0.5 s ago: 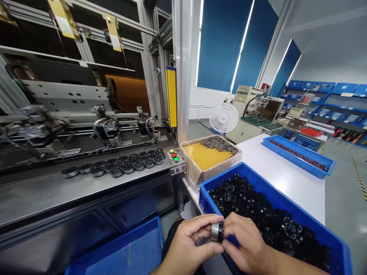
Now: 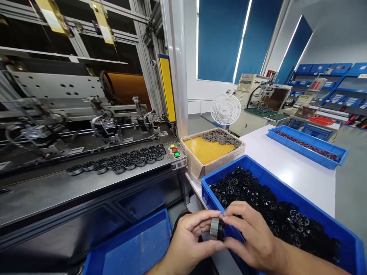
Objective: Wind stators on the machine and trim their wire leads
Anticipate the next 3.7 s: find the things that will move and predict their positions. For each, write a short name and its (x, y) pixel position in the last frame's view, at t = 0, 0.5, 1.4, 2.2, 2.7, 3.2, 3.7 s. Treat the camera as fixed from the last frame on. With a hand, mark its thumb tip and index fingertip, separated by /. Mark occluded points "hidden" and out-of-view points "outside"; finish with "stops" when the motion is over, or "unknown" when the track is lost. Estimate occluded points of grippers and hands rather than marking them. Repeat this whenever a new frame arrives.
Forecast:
silver stator core: (214, 228) (216, 226) (215, 220) (206, 218) (209, 218) (214, 222) (216, 227)
black plastic end cap: hidden hidden hidden hidden (231, 210) (223, 225) (223, 228)
left hand: (226, 250)/(223, 216) (225, 250)/(223, 214) (221, 232)/(224, 207) (213, 231)/(213, 205) (223, 241)/(217, 208) (227, 242)/(220, 212) (229, 251)/(222, 217)
right hand: (231, 234)/(224, 223) (231, 231)/(222, 218) (226, 226)/(224, 202) (248, 179)/(245, 178) (234, 211)/(237, 216) (232, 237)/(225, 237) (230, 238)/(227, 230)

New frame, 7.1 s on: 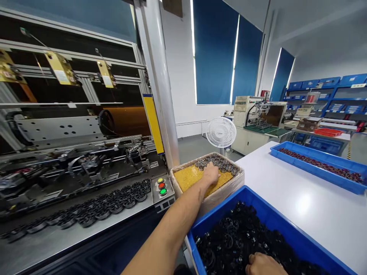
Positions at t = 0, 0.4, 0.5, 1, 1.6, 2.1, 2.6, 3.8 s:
silver stator core: hidden (211, 221) (173, 274) outside outside outside outside outside
left hand: (222, 174)/(220, 169) (213, 232)/(211, 207) outside/(188, 251) outside outside outside outside outside

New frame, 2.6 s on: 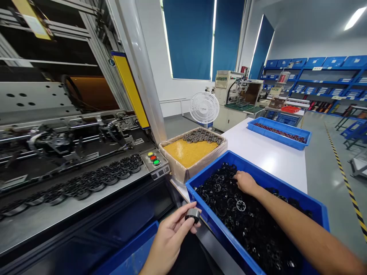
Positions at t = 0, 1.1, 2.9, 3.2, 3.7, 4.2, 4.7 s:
silver stator core: (193, 213) (192, 234) hidden hidden hidden hidden hidden
silver stator core: hidden hidden hidden hidden (201, 155) (178, 239) (186, 242)
black plastic end cap: hidden hidden hidden hidden hidden (197, 238) (191, 243)
left hand: (195, 220)/(197, 205) (206, 259)/(199, 220) (213, 146)/(213, 142) (221, 143)/(220, 139) (206, 159)/(205, 149) (190, 267)/(185, 224) (199, 267)/(192, 227)
right hand: (231, 173)/(231, 171) (210, 231)/(198, 230) (227, 208)/(225, 211) unknown

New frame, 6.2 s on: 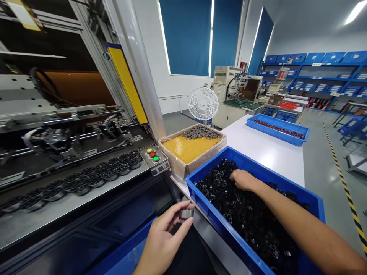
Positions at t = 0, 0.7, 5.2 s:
silver stator core: (187, 213) (183, 222) hidden
left hand: (191, 217)/(193, 204) (195, 234)/(192, 206) unknown
right hand: (227, 181)/(227, 177) (206, 201)/(207, 202) unknown

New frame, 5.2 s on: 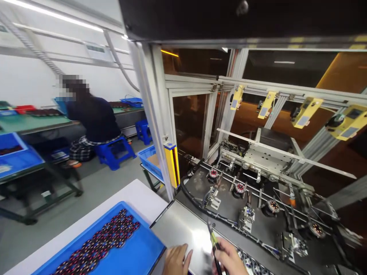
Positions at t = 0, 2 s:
green and black wire cutters: (214, 243) (222, 194)
right hand: (213, 248)/(207, 248) (220, 190)/(218, 190)

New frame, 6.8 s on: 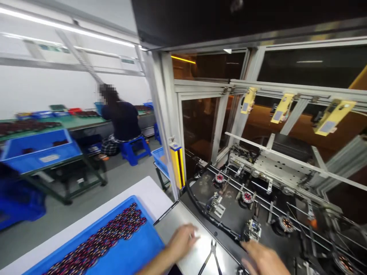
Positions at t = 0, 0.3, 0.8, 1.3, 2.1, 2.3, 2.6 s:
red wire-wound stator: (220, 179) (220, 179) (220, 179) (220, 180) (221, 179) (220, 172) (196, 222)
red wire-wound stator: (247, 197) (247, 197) (248, 197) (247, 197) (228, 222) (221, 230) (210, 245)

